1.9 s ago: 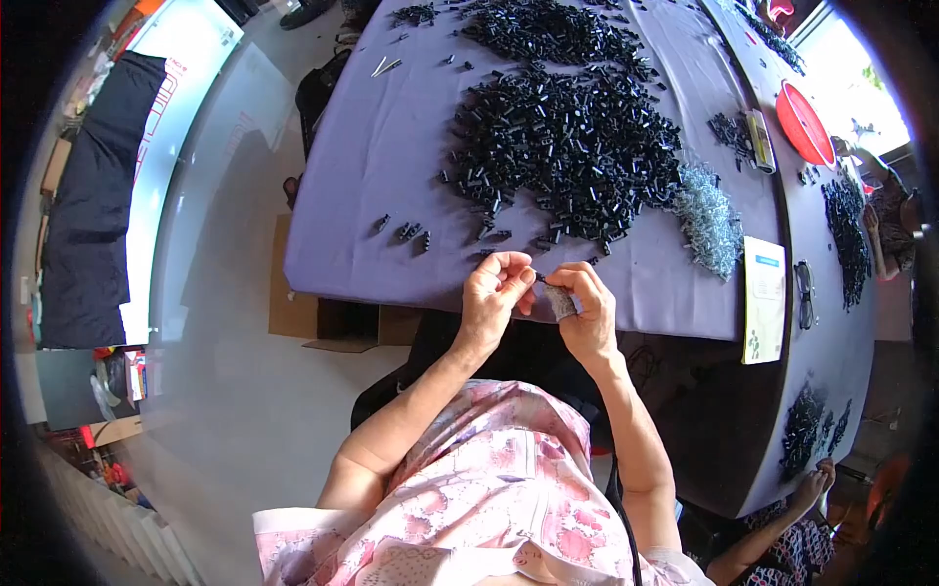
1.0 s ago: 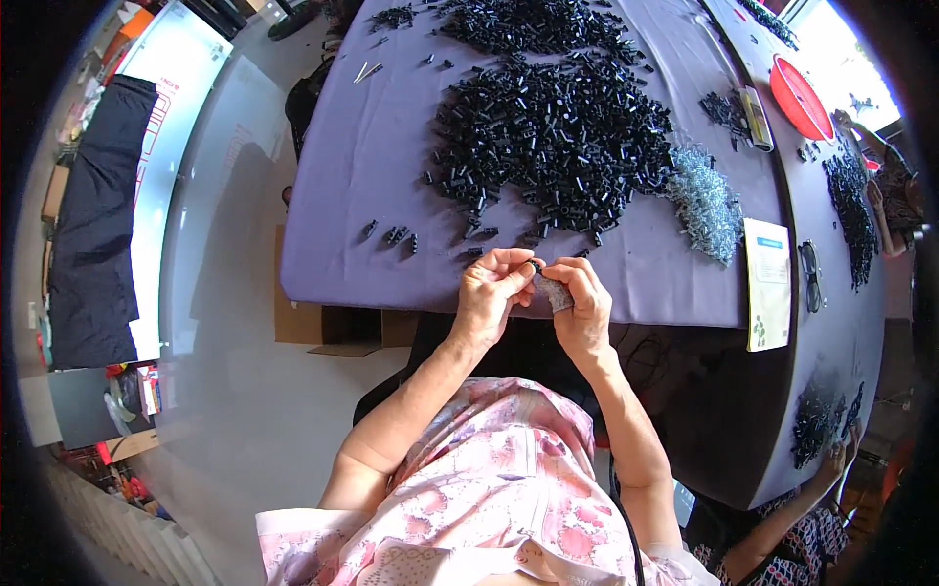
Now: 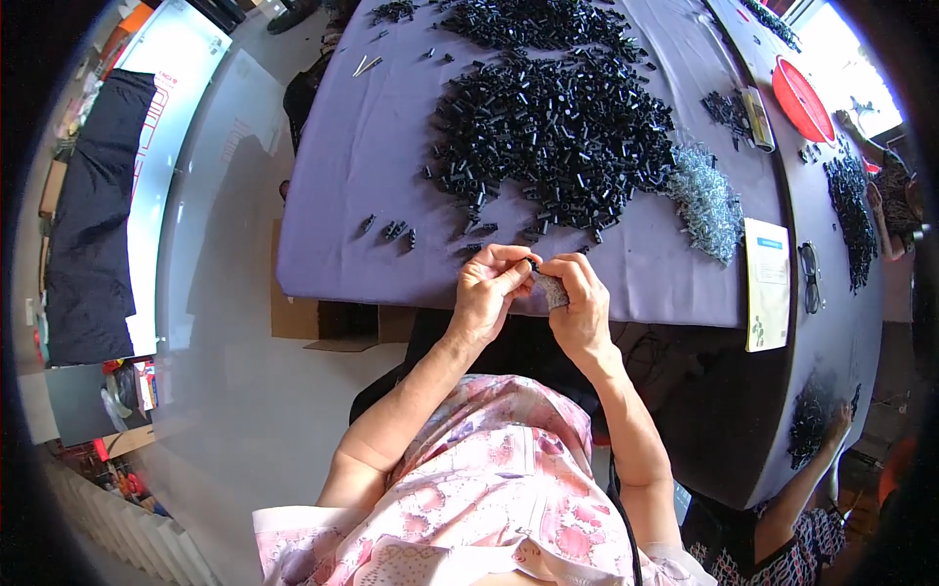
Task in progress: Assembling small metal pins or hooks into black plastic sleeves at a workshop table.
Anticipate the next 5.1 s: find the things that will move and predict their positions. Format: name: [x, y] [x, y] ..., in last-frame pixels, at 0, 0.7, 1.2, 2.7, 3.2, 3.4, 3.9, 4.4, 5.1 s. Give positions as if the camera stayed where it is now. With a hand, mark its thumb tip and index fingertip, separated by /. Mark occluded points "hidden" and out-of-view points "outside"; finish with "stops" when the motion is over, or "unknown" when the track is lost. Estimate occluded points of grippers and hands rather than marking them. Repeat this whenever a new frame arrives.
right hand: [564, 297]/[547, 267] [554, 288]/[542, 262] [556, 290]/[549, 262] [549, 277]/[549, 269] [538, 283]/[542, 269] [539, 285]/[542, 272] [548, 286]/[547, 268] [526, 286]/[532, 248] [521, 289]/[528, 260]

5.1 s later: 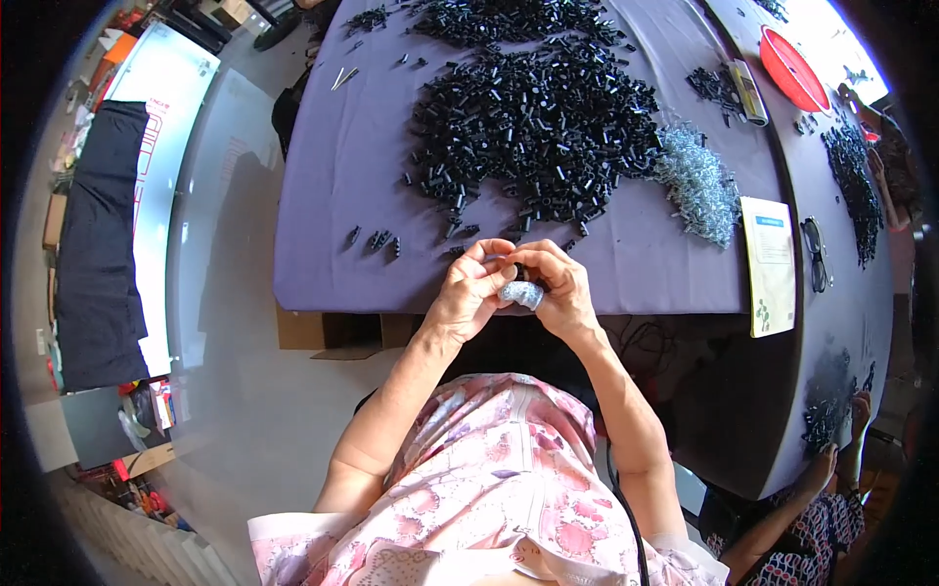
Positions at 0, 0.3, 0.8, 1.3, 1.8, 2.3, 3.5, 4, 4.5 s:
small black plastic sleeve: [521, 272] [517, 274] [495, 279] [461, 269] [429, 259] [399, 250] stops
left hand: [510, 265]/[508, 246] [504, 269]/[502, 243] [485, 268]/[488, 260] [410, 257]/[406, 247] [411, 247]/[401, 240] [441, 254]/[436, 248] [487, 241]/[486, 235] [515, 247]/[512, 241] [518, 261]/[517, 245]
right hand: [508, 289]/[511, 259] [500, 287]/[507, 259] [674, 235]/[667, 223] [684, 220]/[677, 210] [684, 215]/[681, 209] [669, 229]/[660, 215] [655, 248]/[652, 222] [652, 251]/[648, 223] [642, 255]/[639, 231]

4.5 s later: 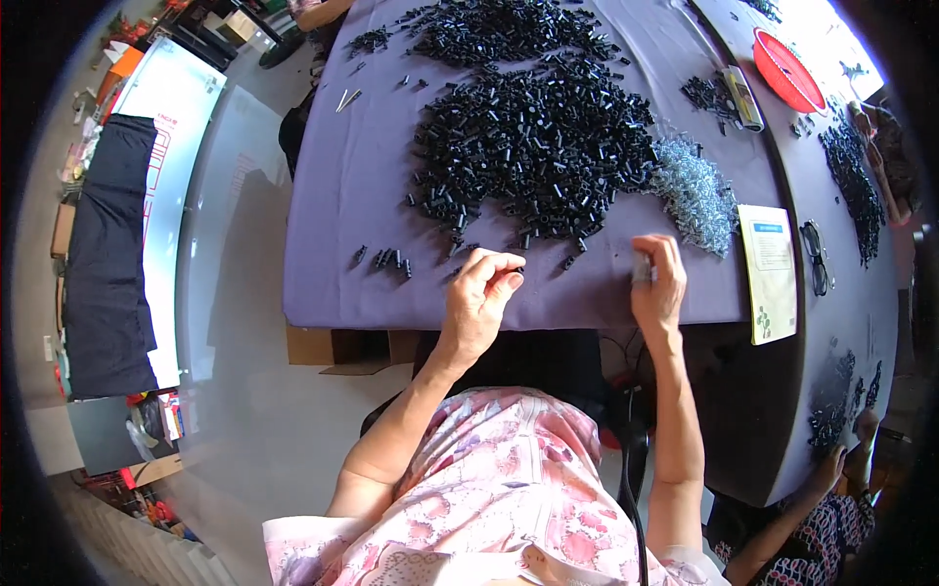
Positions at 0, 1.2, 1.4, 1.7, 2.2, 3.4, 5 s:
small black plastic sleeve: [518, 271] [504, 289] [501, 291] [501, 288] [506, 289] [512, 291] [514, 289]
left hand: [519, 277]/[518, 261] [508, 298]/[510, 289] [501, 297]/[500, 288] [499, 293]/[500, 286] [500, 288]/[508, 284] [504, 283]/[508, 282] [502, 284]/[505, 277]
right hand: [643, 267]/[638, 244] [549, 288]/[529, 273] [545, 258]/[525, 244] [528, 248]/[522, 238] [539, 303]/[530, 282] [542, 320]/[521, 298] [534, 310]/[531, 291]

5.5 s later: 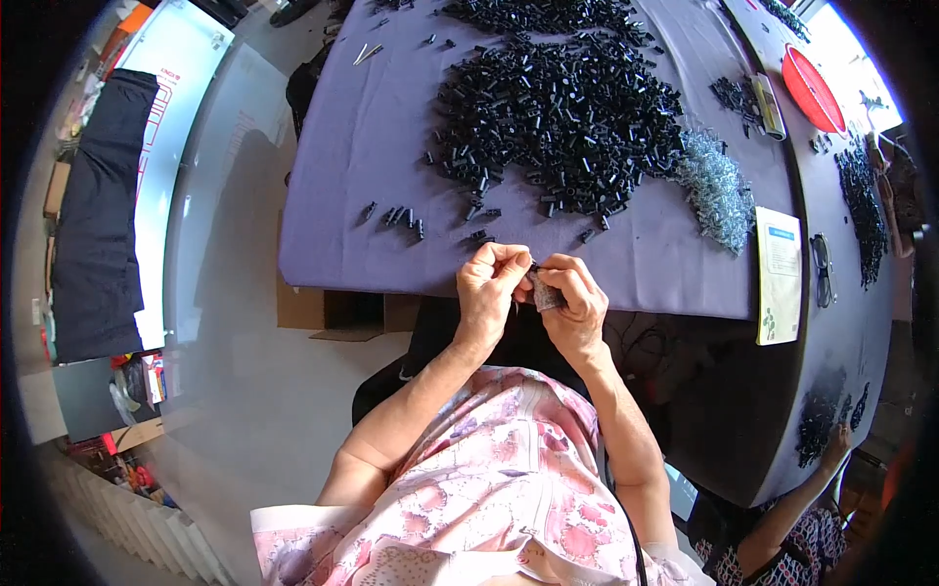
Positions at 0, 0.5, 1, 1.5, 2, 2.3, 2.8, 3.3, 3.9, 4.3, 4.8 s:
left hand: [524, 252]/[525, 254] [526, 256]/[527, 242] [528, 262]/[523, 243] [528, 264]/[525, 245] [516, 258]/[512, 242] [506, 259]/[503, 251] [508, 267]/[501, 261] [492, 271]/[485, 265] [402, 226]/[395, 219] [419, 223]/[402, 211] [410, 217]/[401, 209]
right hand: [542, 289]/[545, 276] [547, 287]/[550, 261] [525, 296]/[528, 259] [522, 293]/[533, 263] [532, 287]/[534, 253] [670, 265]/[669, 249] [689, 254]/[688, 235] [675, 255]/[674, 235] [675, 250]/[673, 231] [683, 267]/[682, 239] [676, 254]/[676, 236]

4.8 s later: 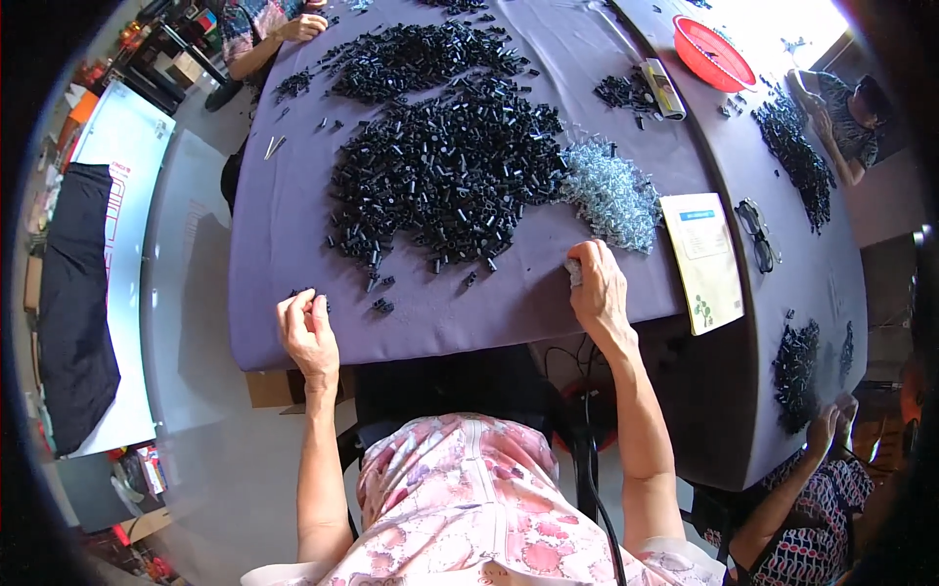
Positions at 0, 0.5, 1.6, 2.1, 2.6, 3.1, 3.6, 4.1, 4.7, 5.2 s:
small black plastic sleeve: hidden hidden hidden hidden hidden [414, 296] [428, 317] [419, 332] [379, 309] [380, 308]
left hand: [324, 297]/[315, 292] [541, 286]/[542, 279] [500, 304]/[503, 318] [398, 301]/[386, 296] [396, 278]/[395, 272] [416, 304]/[410, 297] [419, 315]/[422, 303] [411, 325]/[414, 321] [368, 307]/[369, 301] [366, 307]/[370, 302]
right hand: [581, 271]/[575, 254] [556, 298]/[553, 284] [529, 325]/[512, 305] [536, 299]/[525, 281] [533, 306]/[519, 284] [498, 322]/[483, 302] [455, 336]/[438, 322] [439, 341]/[432, 328] [431, 325]/[416, 312] [449, 283]/[431, 256]

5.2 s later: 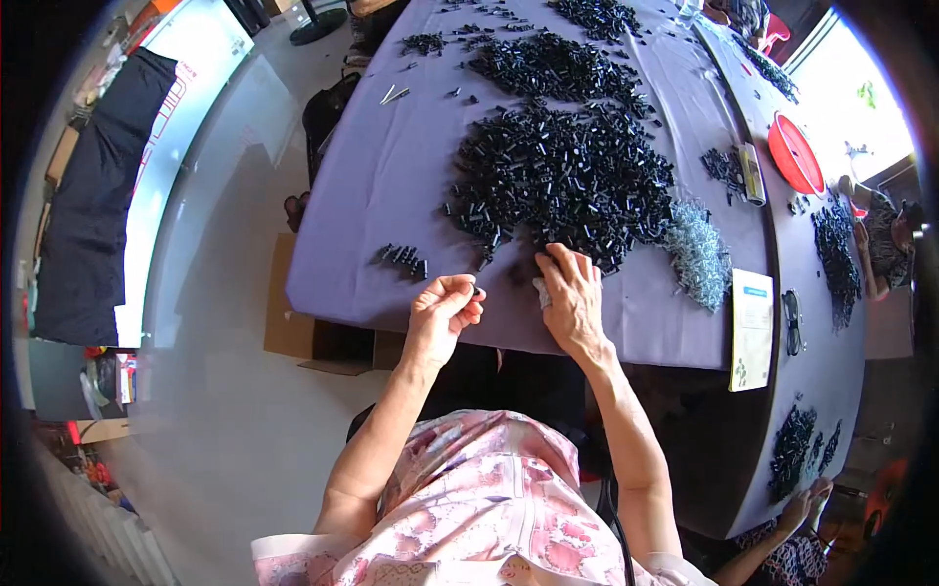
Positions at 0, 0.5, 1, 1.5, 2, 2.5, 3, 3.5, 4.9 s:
small black plastic sleeve: [477, 290] [472, 290] [475, 290] [479, 290] [505, 298] [511, 303] [517, 303] [522, 304] [529, 325]
left hand: [463, 285]/[468, 281] [462, 284]/[466, 280] [462, 285]/[468, 280] [466, 286]/[470, 280] [493, 295]/[498, 283] [501, 303]/[507, 288] [507, 304]/[510, 290] [513, 307]/[516, 293] [517, 322]/[518, 296]
right hand: [547, 287]/[541, 257] [591, 302]/[581, 278] [556, 281]/[549, 267] [566, 278]/[552, 265] [523, 330]/[523, 311] [521, 322]/[523, 313] [533, 313]/[529, 315] [536, 313]/[532, 313] [521, 340]/[520, 313]

